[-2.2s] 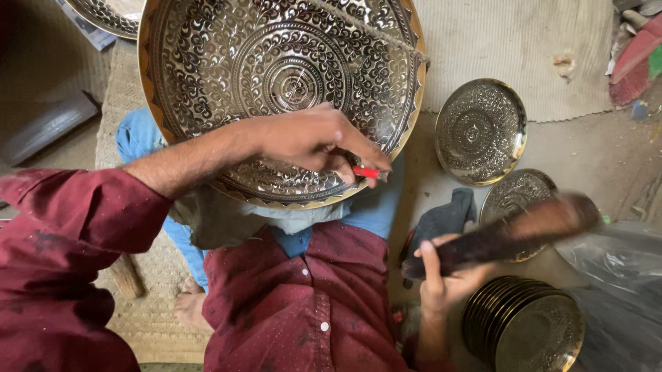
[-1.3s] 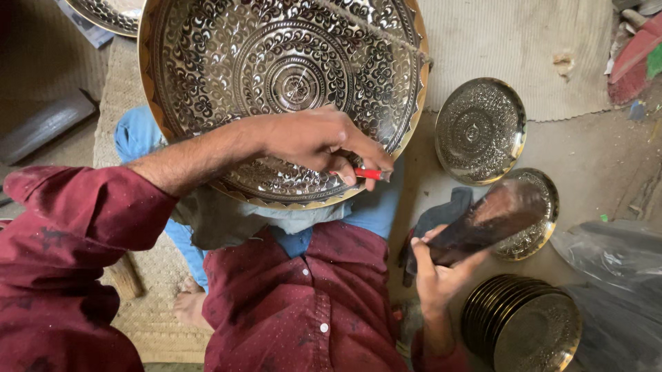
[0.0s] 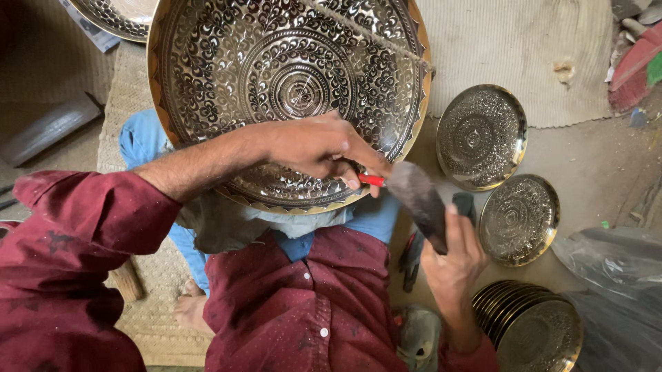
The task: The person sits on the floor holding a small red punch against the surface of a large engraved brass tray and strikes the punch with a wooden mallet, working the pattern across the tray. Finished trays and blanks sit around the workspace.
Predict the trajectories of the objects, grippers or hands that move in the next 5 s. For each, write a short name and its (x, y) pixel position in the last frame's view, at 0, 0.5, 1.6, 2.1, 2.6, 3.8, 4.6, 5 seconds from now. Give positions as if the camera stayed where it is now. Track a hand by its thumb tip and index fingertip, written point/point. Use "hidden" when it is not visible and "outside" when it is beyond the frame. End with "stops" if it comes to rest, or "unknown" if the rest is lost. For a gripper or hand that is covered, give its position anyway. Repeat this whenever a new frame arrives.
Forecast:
small red punch: (371, 180) (373, 181) (372, 164) (372, 162) (372, 162) (373, 163) (364, 147) (376, 156)
dark wooden mallet: (424, 207) (458, 210) (499, 193) (455, 171) (470, 167) (491, 166) (437, 164) (568, 159)
left hand: (349, 178)/(389, 175) (356, 180)/(396, 178) (370, 182)/(391, 153) (365, 179)/(386, 149) (362, 168)/(389, 146) (357, 167)/(392, 147) (364, 165)/(373, 122) (374, 174)/(391, 134)
right hand: (427, 236)/(459, 213) (421, 230)/(474, 199) (439, 223)/(496, 192) (439, 207)/(479, 165) (441, 202)/(487, 154) (443, 207)/(475, 165) (395, 191)/(421, 176) (485, 186)/(587, 151)

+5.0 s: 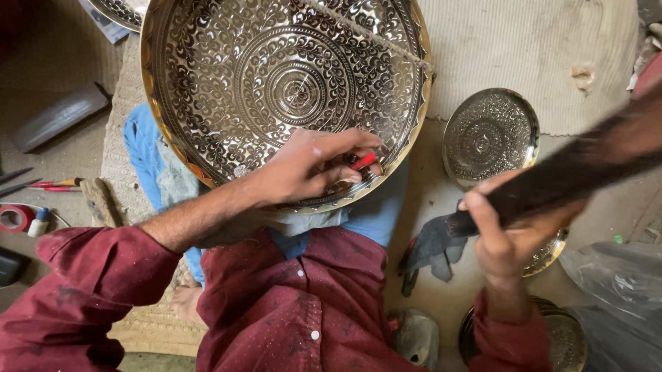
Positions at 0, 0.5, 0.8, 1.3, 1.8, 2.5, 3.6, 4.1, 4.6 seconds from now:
small red punch: (364, 161) (363, 163) (361, 152) (360, 150) (360, 151) (361, 152) (308, 73) (346, 83) (361, 92)
dark wooden mallet: (564, 174) (475, 163) (498, 128) (456, 120) (425, 140) (446, 133) (447, 195) (472, 192) (504, 179)
left hand: (362, 180)/(381, 140) (358, 181)/(379, 141) (355, 170)/(371, 129) (360, 169)/(369, 127) (360, 169)/(370, 130) (360, 170)/(372, 132) (313, 90)/(311, 50) (351, 102)/(361, 52) (354, 116)/(368, 72)
right hand: (477, 197)/(584, 167) (448, 198)/(468, 149) (457, 183)/(519, 130) (442, 186)/(478, 109) (452, 180)/(459, 117) (450, 184)/(468, 119) (386, 203)/(423, 184) (403, 215)/(446, 195) (431, 207)/(498, 181)

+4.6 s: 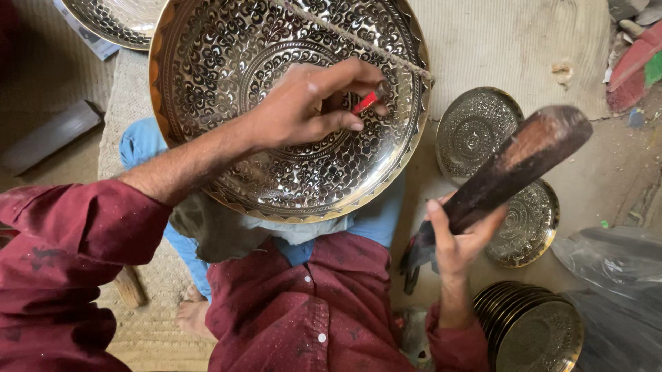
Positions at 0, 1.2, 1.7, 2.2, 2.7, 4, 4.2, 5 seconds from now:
small red punch: (366, 101) (371, 114) (372, 113) (375, 111) (374, 106) (376, 86) stops
dark wooden mallet: (502, 176) (443, 129) (457, 108) (487, 91) (452, 99) (457, 86) (451, 86) (450, 83)
left hand: (361, 124)/(372, 83) (365, 135)/(387, 94) (364, 134)/(389, 94) (366, 132)/(392, 91) (368, 127)/(389, 87) (370, 105)/(391, 65) stops
right hand: (434, 205)/(496, 178) (445, 166)/(476, 115) (438, 162)/(486, 98) (446, 153)/(481, 91) (454, 150)/(501, 89) (445, 142)/(487, 86) (444, 143)/(489, 82) (450, 139)/(498, 71)

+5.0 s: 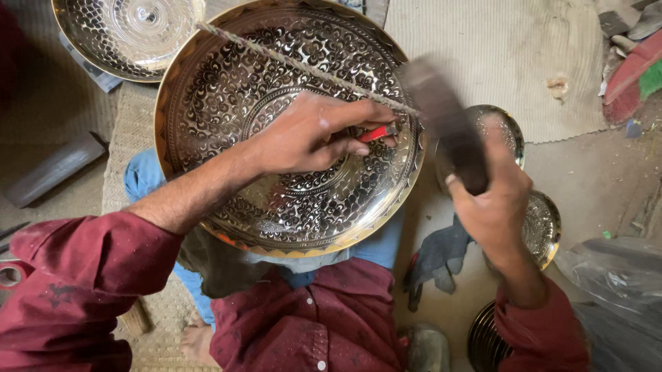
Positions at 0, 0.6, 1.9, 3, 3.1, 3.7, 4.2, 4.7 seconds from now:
small red punch: (375, 133) (375, 131) (393, 191) (392, 199) (391, 199) (391, 195) (392, 196) (391, 184)
dark wooden mallet: (449, 124) (451, 125) (470, 235) (503, 210) (451, 203) (444, 197) (507, 196) (478, 205)
left hand: (368, 153)/(390, 115) (364, 150)/(389, 112) (384, 211)/(414, 180) (383, 215)/(416, 190) (380, 214)/(415, 190) (378, 211)/(409, 188) (381, 208)/(417, 187) (382, 199)/(407, 169)
right hand: (451, 177)/(496, 115) (458, 173)/(500, 114) (415, 251)/(460, 232) (438, 241)/(498, 207) (448, 241)/(480, 212) (461, 232)/(478, 204) (445, 234)/(495, 199) (453, 228)/(465, 218)

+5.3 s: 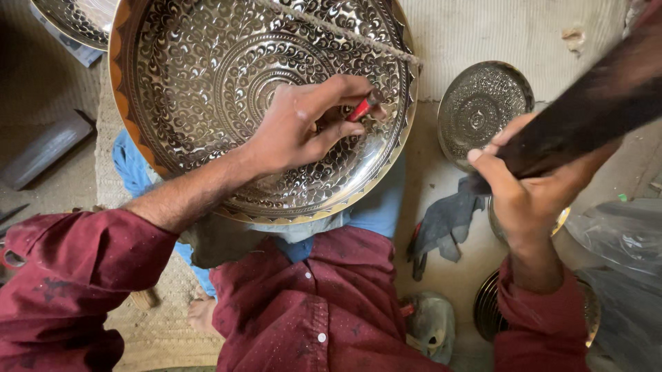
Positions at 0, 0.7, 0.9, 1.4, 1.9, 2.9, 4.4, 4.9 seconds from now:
small red punch: (360, 110) (361, 111) (362, 110) (359, 110) (359, 108) (371, 150) (372, 182) (369, 180)
dark wooden mallet: (579, 119) (474, 84) (486, 76) (429, 88) (493, 59) (458, 195) (564, 214) (515, 177)
left hand: (362, 128)/(366, 85) (362, 130)/(369, 88) (361, 130)/(371, 89) (357, 128)/(369, 84) (359, 127)/(368, 82) (372, 174)/(393, 132) (360, 193)/(394, 169) (362, 200)/(390, 167)
right hand: (475, 145)/(547, 106) (458, 141)/(495, 76) (452, 140)/(490, 71) (473, 137)/(469, 76) (461, 140)/(517, 58) (394, 194)/(434, 184) (463, 229)/(534, 210) (454, 220)/(507, 171)

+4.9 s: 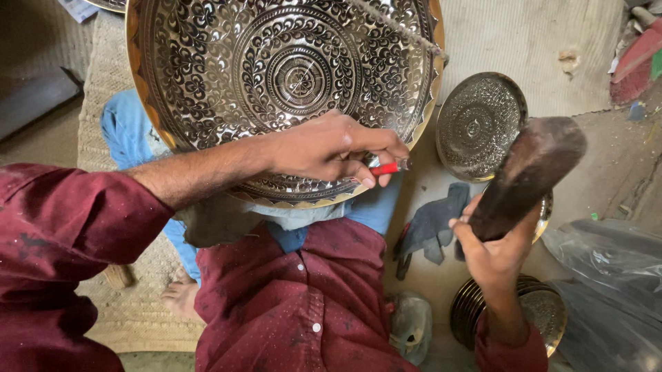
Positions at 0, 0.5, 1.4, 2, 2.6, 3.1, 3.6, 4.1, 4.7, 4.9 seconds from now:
small red punch: (386, 168) (384, 168) (386, 163) (386, 140) (388, 152) (386, 160) (383, 152) stops
dark wooden mallet: (522, 181) (445, 180) (506, 174) (466, 197) (498, 164) (581, 171) (484, 140) (439, 142) (448, 142) (470, 152)
left hand: (376, 188)/(410, 156) (372, 176)/(395, 154) (372, 173)/(404, 152) (381, 164)/(398, 121) (385, 176)/(407, 128) (377, 175)/(405, 145) (376, 174)/(396, 129) (380, 171)/(397, 138) (377, 164)/(396, 127) (374, 159)/(397, 125)
right hand: (457, 218)/(516, 174) (478, 209)/(480, 173) (458, 210)/(491, 172) (405, 197)/(440, 188) (437, 195)/(468, 183) (499, 189)/(590, 173) (469, 183)/(516, 144) (474, 188)/(472, 138) (475, 180)/(480, 131) (474, 179)/(487, 129)

